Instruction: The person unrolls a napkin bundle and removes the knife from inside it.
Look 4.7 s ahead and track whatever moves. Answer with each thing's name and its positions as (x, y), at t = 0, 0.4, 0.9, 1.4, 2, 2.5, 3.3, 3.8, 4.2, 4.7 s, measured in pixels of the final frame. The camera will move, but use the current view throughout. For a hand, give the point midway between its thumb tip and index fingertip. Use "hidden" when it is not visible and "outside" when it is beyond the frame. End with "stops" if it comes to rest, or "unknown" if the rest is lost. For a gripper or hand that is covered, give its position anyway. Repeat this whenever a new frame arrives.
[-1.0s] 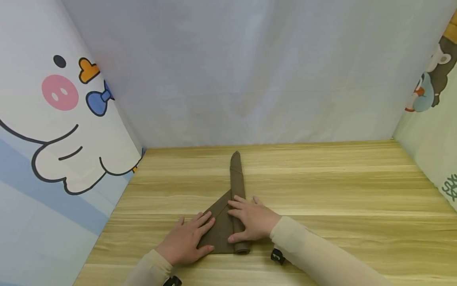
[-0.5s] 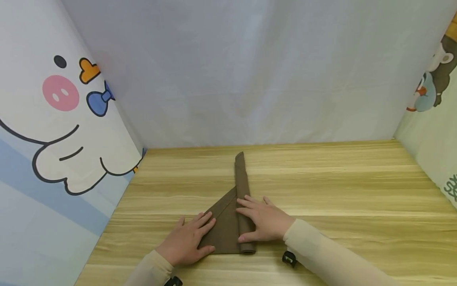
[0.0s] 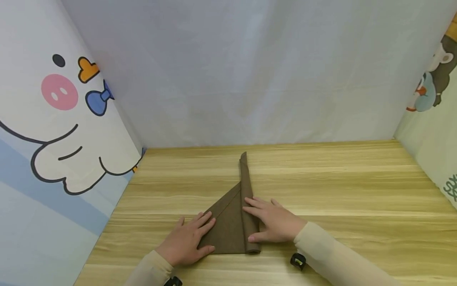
brown cloth napkin: (233, 219) (234, 219) (235, 218) (236, 218) (234, 217) (236, 217) (231, 217) (230, 216) (226, 216) (226, 210)

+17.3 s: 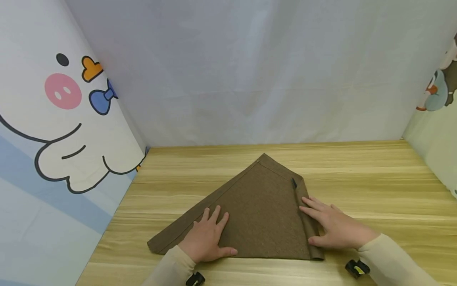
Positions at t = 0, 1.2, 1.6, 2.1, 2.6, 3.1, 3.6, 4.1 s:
iridescent table knife: (295, 185) (306, 191) (306, 190) (307, 192) (309, 194) (313, 196) (315, 199) (316, 199)
right hand: (295, 218) (308, 218) (296, 220) (298, 223) (303, 221) (309, 219) (313, 219) (314, 219)

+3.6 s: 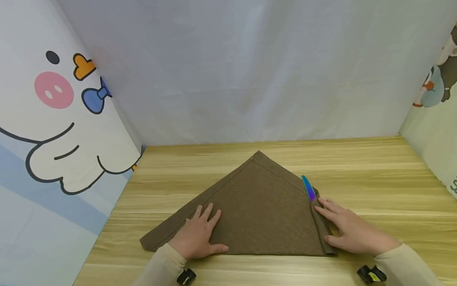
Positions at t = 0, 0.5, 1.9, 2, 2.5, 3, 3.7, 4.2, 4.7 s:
iridescent table knife: (312, 196) (312, 197) (312, 196) (313, 197) (315, 196) (320, 203) (322, 204) (320, 199) (325, 201)
right hand: (310, 217) (311, 217) (298, 219) (300, 219) (304, 216) (312, 215) (317, 215) (302, 222) (315, 219)

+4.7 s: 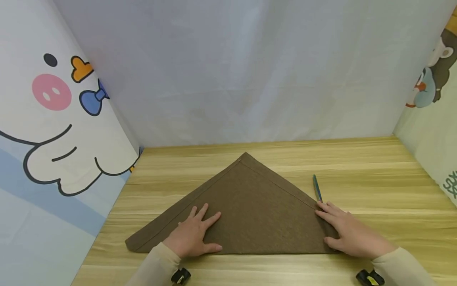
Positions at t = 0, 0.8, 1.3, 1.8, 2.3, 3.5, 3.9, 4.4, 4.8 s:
iridescent table knife: (321, 200) (331, 209) (334, 209) (334, 210) (335, 211) (342, 212) (339, 212) (344, 214) (347, 213)
right hand: (311, 219) (321, 217) (320, 215) (318, 219) (324, 219) (326, 222) (329, 223) (329, 223) (335, 227)

